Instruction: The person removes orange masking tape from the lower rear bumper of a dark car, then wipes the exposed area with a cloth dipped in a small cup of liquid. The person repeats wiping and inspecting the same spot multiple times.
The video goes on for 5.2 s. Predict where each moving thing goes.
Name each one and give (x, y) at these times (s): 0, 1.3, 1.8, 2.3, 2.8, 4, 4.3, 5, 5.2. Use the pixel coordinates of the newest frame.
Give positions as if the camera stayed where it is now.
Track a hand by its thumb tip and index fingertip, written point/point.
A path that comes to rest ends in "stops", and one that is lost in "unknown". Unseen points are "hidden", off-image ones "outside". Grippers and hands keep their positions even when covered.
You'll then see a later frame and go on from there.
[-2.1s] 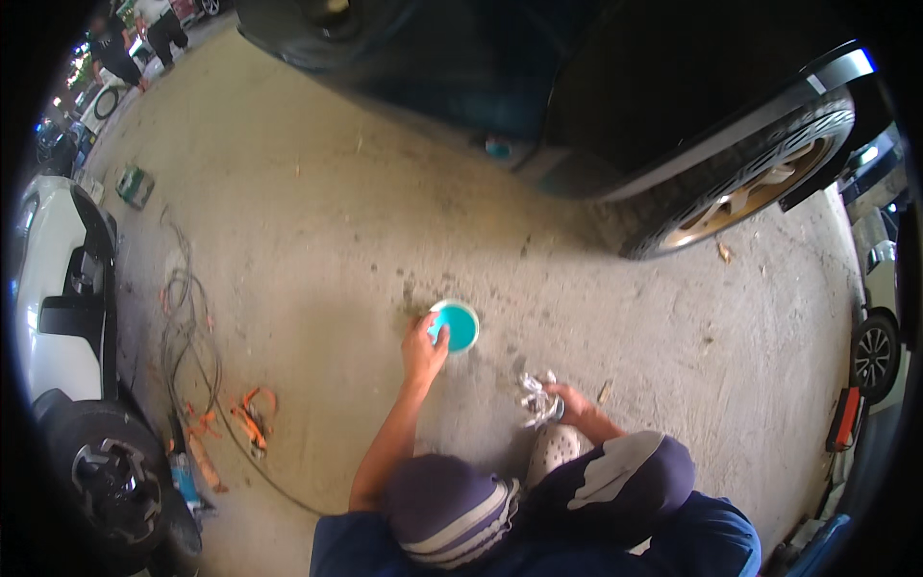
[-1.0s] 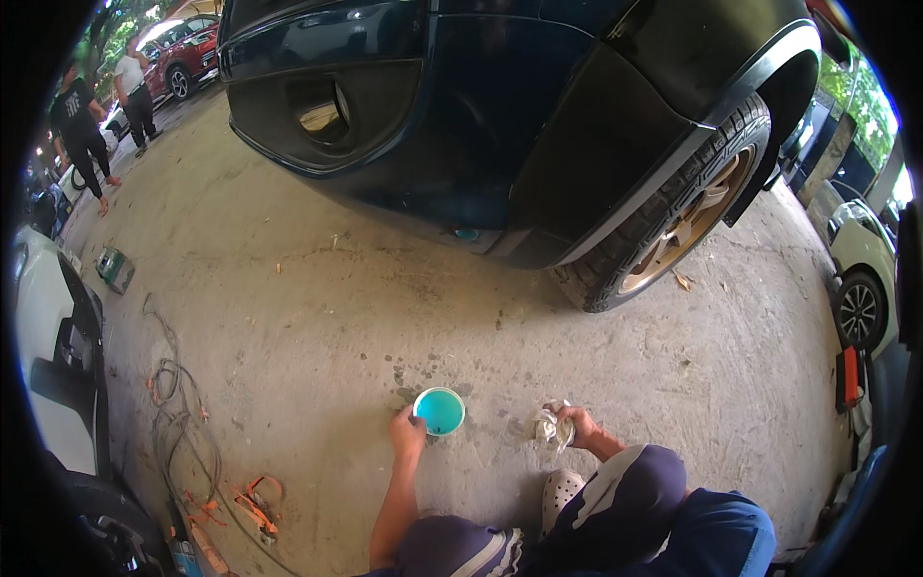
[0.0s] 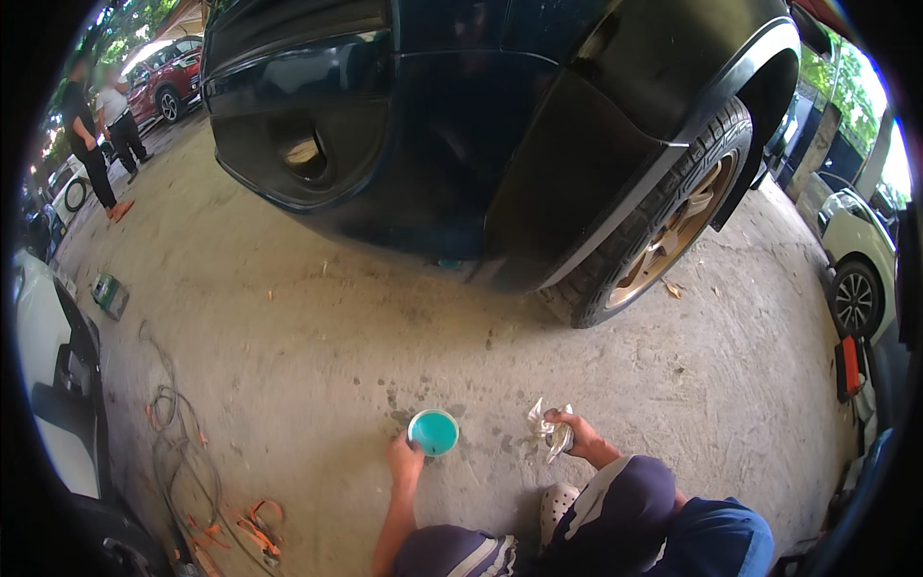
small white cup of blue liquid: (433, 433) hidden (54, 184) (114, 106) (168, 60) (296, 28) (310, 68) (325, 86) (322, 86)
white cloth: (552, 430) (691, 539) hidden hidden hidden (256, 79) (280, 92) (321, 128) (323, 126)
right hand: (548, 416)/(541, 416) (648, 514)/(648, 514) (264, 421)/(299, 447) (190, 204)/(194, 214) (183, 147)/(188, 158) (259, 74)/(260, 78) (283, 87)/(285, 91) (324, 126)/(327, 129) (328, 125)/(331, 128)

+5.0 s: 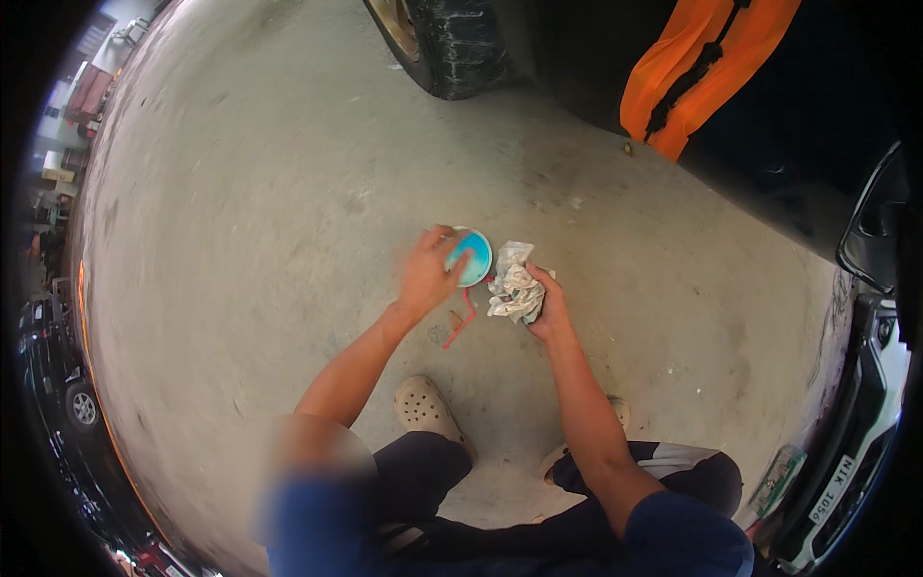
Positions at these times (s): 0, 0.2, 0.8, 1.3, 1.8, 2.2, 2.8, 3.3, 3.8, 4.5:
white cloth: (515, 284) (507, 278) (515, 271) (516, 257) (515, 239) (500, 222) (518, 261) (540, 327) stops
blue-green cloth: hidden hidden (562, 285) (525, 274) (518, 272) (527, 271) (583, 223) (557, 239) (534, 244) (528, 251)
small stained crumpled rag: hidden hidden (543, 306) (528, 323) (528, 323) (528, 323) (528, 323) hidden hidden hidden
left hand: (465, 256)/(464, 233) (496, 281)/(496, 267) (518, 276)/(514, 266) (506, 257)/(505, 243) (497, 245)/(500, 232) (470, 221)/(473, 213) (519, 246)/(533, 238) (523, 224)/(524, 221) (518, 219)/(523, 209) (493, 229)/(498, 221)
right hand: (529, 265)/(515, 263) (500, 263)/(490, 260) (553, 274)/(535, 257) (533, 263)/(512, 227) (534, 242)/(513, 239) (528, 248)/(516, 237) (591, 218)/(580, 211) (574, 238)/(568, 220) (552, 243)/(536, 228) (534, 235)/(516, 229)

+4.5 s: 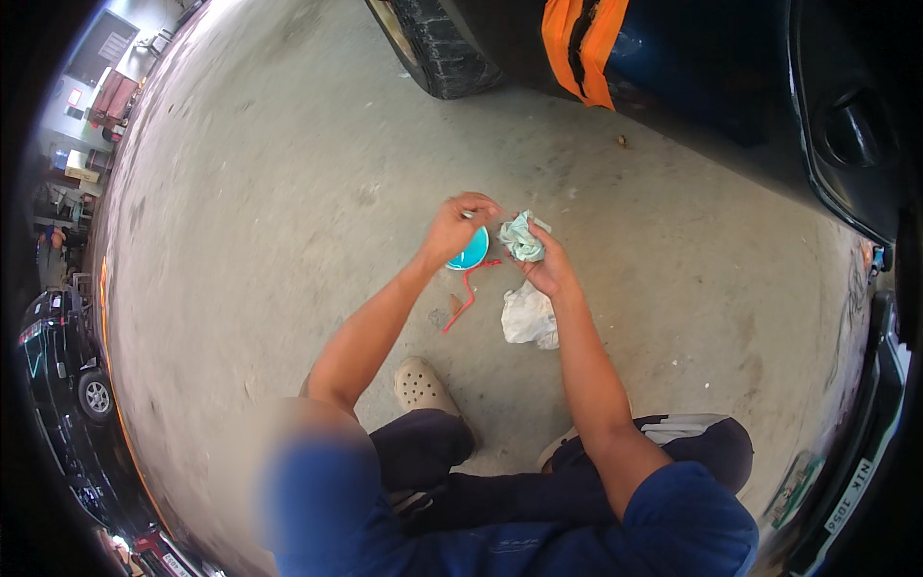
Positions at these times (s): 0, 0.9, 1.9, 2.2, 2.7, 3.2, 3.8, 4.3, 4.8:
blue-green cloth: (524, 237) (455, 239) (476, 244) (473, 248) (510, 223) (630, 272) (601, 305) stops
left hand: (489, 216)/(494, 208) (429, 227)/(433, 223) (446, 270)/(449, 264) (460, 245)/(458, 236) (462, 177)/(460, 151) unknown
right hand: (529, 221)/(513, 216) (446, 254)/(451, 248) (465, 249)/(467, 238) (471, 227)/(463, 227) (498, 199)/(488, 206) (615, 259)/(612, 254) (584, 297)/(583, 291) stops

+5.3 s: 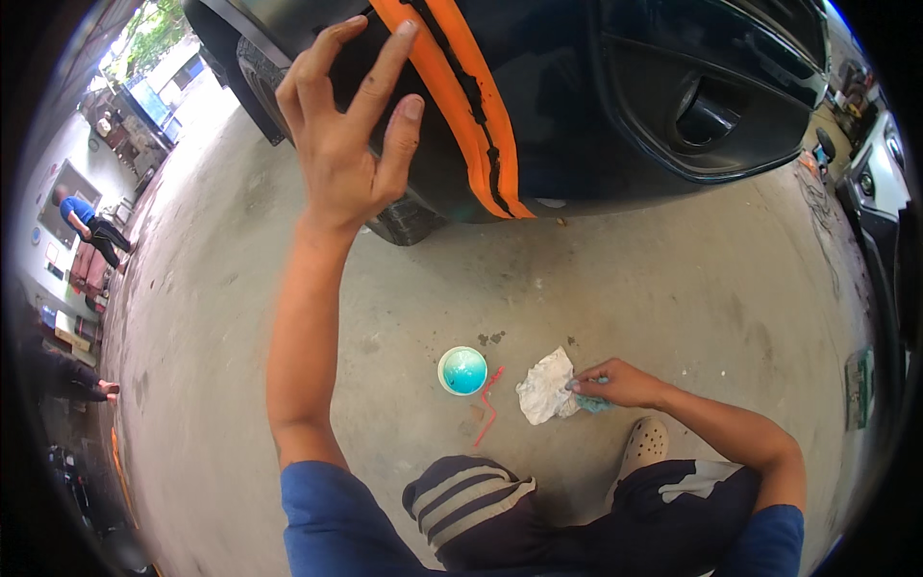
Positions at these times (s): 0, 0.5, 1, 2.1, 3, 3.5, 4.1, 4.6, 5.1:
blue-green cloth: (593, 397) (624, 433) (595, 425) (597, 417) (596, 418) (593, 415) (595, 416) (596, 416) (618, 420)
left hand: (413, 102)/(416, 42) (406, 39)/outside (408, 38)/outside (418, 52)/outside (449, 134)/(459, 82) (461, 162)/(472, 116) (474, 193)/(494, 151) (479, 211)/(493, 170) (490, 232)/(498, 197)
right hand: (574, 388)/(571, 388) (607, 419)/(605, 418) (576, 417)/(571, 415) (579, 410)/(576, 411) (578, 411)/(574, 411) (577, 407)/(573, 408) (578, 409)/(574, 408) (580, 409)/(576, 411) (601, 412)/(599, 413)

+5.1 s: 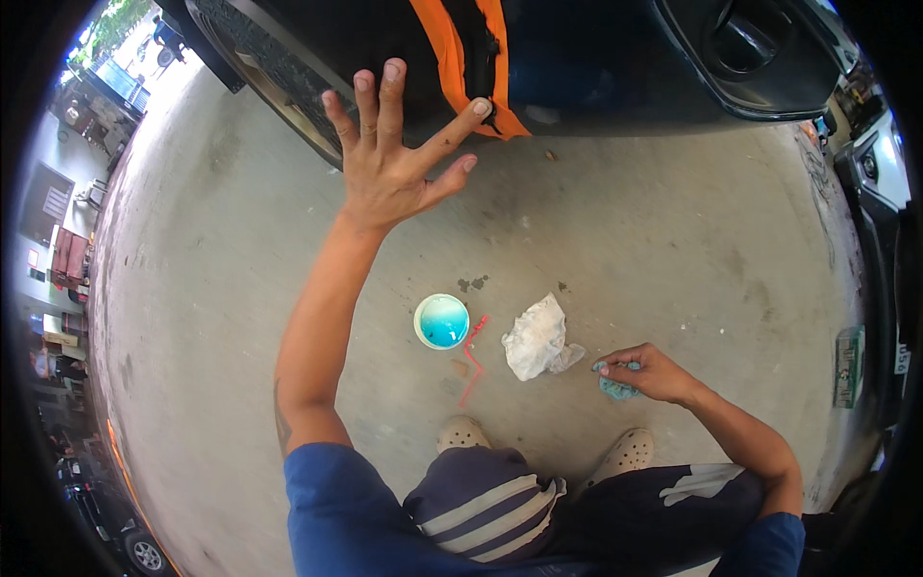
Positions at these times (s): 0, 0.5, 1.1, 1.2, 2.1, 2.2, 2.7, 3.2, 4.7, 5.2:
blue-green cloth: (619, 381) (643, 382) (649, 386) (648, 386) (648, 385) (647, 385) (642, 382) (652, 384) (643, 362) (626, 365)
small stained crumpled rag: (567, 356) (567, 356) (567, 356) (567, 356) (567, 356) (567, 356) (567, 356) (567, 356) (643, 326) (631, 334)
black blob of sealant: hidden hidden (510, 139) (512, 140) (538, 154) (538, 178) (568, 246) (580, 307) (616, 321) (604, 311)
left hand: (471, 153)/(480, 108) (497, 169)/(500, 129) (507, 173)/(500, 135) (509, 175)/(502, 137) (539, 206)/(533, 166) (541, 228)/(535, 188) (562, 288)/(564, 249) (563, 340)/(572, 309) (596, 358)/(606, 321) (588, 345)/(595, 310)
right hand: (601, 371)/(597, 371) (628, 371)/(619, 371) (634, 373)/(624, 373) (634, 373)/(624, 374) (633, 372)/(623, 371) (633, 372)/(624, 372) (630, 365)/(623, 362) (660, 360)/(641, 366) (651, 339)/(623, 334) (629, 333)/(609, 339)

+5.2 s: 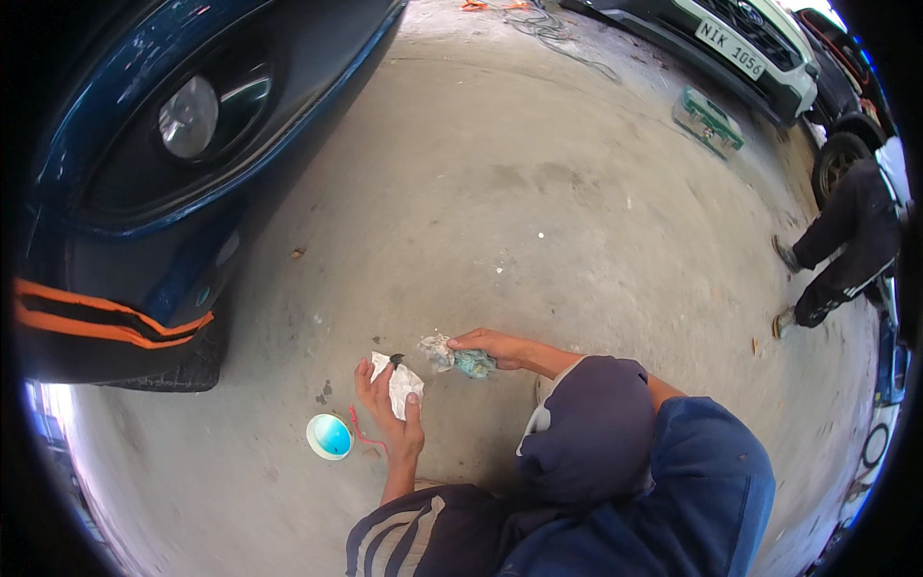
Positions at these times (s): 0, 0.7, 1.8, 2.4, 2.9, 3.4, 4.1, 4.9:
blue-green cloth: (475, 362) (490, 350) (822, 290) (725, 59) outside outside outside outside
small stained crumpled rag: (438, 351) (454, 337) (820, 247) (712, 42) outside outside outside outside
black blob of sealant: (397, 359) (391, 351) hidden outside outside (457, 1) outside hidden
right hand: (449, 341)/(443, 357) (469, 328)/(462, 339) (813, 253)/(800, 257) (722, 52)/(714, 62) outside outside outside outside

